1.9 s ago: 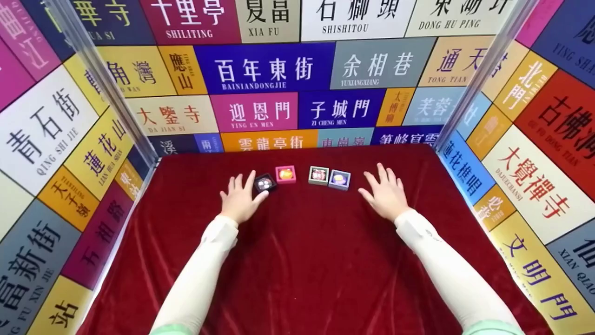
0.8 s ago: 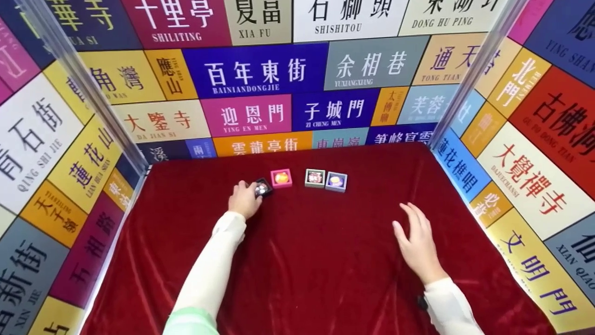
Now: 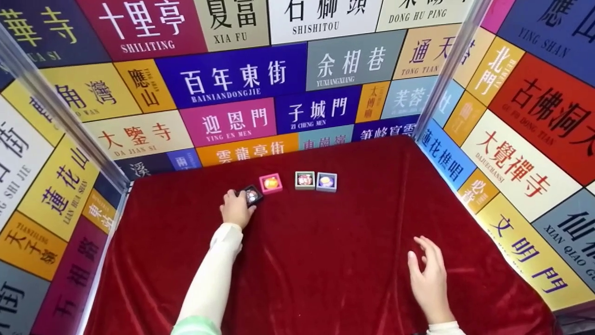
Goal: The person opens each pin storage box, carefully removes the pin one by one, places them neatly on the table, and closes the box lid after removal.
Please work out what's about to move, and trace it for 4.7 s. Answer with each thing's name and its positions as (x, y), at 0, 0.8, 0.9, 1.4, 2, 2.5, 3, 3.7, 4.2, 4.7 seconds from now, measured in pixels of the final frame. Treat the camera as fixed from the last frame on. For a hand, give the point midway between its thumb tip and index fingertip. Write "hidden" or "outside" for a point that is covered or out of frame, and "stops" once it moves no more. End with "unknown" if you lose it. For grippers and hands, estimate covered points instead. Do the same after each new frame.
black hinged pin box: (251, 195) (263, 191) (267, 196) (292, 209) (314, 219) (311, 223) (313, 226) (311, 225) (308, 219) (310, 218)
round white patterned pin: (252, 195) (263, 191) (267, 196) (292, 209) (314, 219) (311, 223) (313, 226) (311, 225) (308, 220) (315, 220)
left hand: (256, 196) (266, 196) (270, 200) (294, 216) (316, 223) (324, 215) (328, 221) (327, 218) (322, 210) (313, 208)
right hand: (417, 240) (397, 215) (395, 211) (371, 207) (330, 209) (320, 215) (321, 219) (320, 219) (321, 215) (323, 213)

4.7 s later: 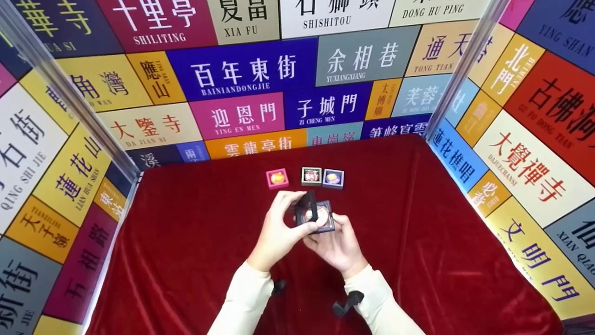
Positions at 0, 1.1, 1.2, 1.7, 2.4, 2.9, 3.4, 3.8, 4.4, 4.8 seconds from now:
black hinged pin box: (314, 214) (313, 214) (311, 214) (306, 217) (304, 219) (286, 216) (278, 216) (277, 217) (273, 219) (272, 220)
round white patterned pin: (319, 216) (315, 215) (314, 215) (314, 218) (325, 208) (348, 204) (352, 204) (354, 210) (355, 222) (355, 227)
left hand: (318, 204) (307, 208) (305, 208) (307, 212) (300, 213) (279, 212) (273, 212) (271, 214) (269, 216) (268, 218)
right hand: (327, 210) (342, 197) (336, 198) (317, 212) (327, 204) (350, 201) (355, 199) (356, 203) (357, 214) (356, 219)

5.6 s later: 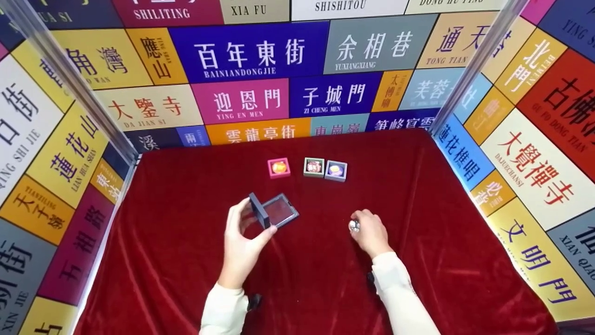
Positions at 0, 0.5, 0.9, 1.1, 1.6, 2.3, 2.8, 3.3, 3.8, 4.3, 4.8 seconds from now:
black hinged pin box: (274, 211) (264, 208) (251, 208) (248, 210) (247, 216) (246, 219) (245, 220) (245, 221) (245, 221) (246, 221) (244, 214)
left hand: (268, 208) (259, 206) (247, 207) (245, 209) (244, 213) (242, 217) (242, 219) (241, 221) (241, 222) (240, 218) (249, 180)

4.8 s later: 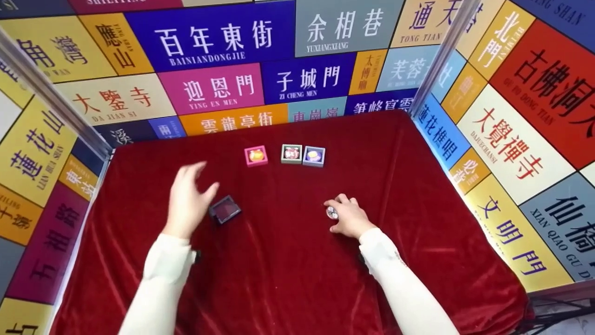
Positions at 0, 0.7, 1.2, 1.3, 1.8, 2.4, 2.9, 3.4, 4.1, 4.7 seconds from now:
pink hinged pin box: (256, 155) (256, 155) (256, 155) (256, 155) (255, 152) (257, 156) (262, 165) (264, 159) (260, 160) (247, 179)
round orange pin: (256, 155) hidden hidden hidden hidden hidden hidden hidden (258, 161) (245, 180)
left hand: (219, 169) (272, 157) (276, 156) (276, 159) (271, 156) (268, 155) (271, 161) (272, 156) (271, 153) (260, 168)

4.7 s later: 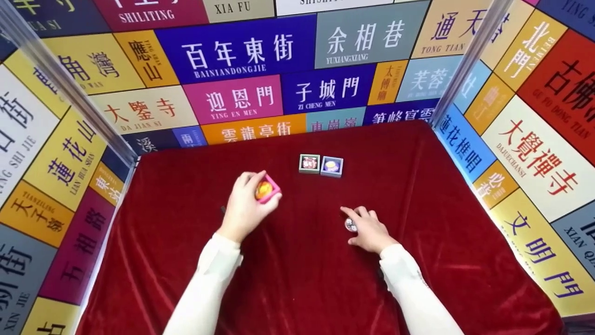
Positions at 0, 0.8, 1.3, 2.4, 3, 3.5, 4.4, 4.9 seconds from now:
pink hinged pin box: (266, 190) (270, 210) (269, 224) (300, 241) (301, 241) (304, 249) stops
round orange pin: (264, 190) (269, 210) (268, 224) (300, 242) (301, 242) (304, 249) stops
left hand: (279, 179) (287, 199) (289, 212) (321, 231) (322, 235) (327, 247) (324, 242) (324, 248)
right hand: (350, 220) (353, 215) (361, 213) (309, 227) (311, 230) (313, 237) (310, 239) (311, 243)

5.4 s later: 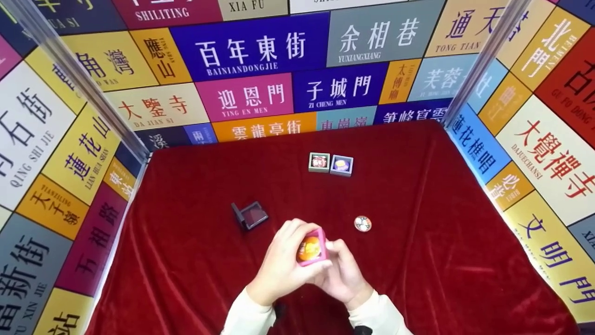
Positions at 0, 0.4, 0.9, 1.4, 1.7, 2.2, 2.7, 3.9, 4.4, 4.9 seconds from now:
round orange pin: (310, 248) (308, 248) (312, 253) (311, 254) (311, 254) (313, 257) (309, 251) (316, 239) (310, 235) (310, 239)
left hand: (333, 242) (332, 244) (337, 252) (336, 251) (335, 251) (338, 255) (332, 247) (303, 232) stops
right hand: (320, 239) (319, 235) (324, 241) (324, 243) (323, 242) (325, 245) (321, 238) (328, 225) (331, 220) (314, 233)

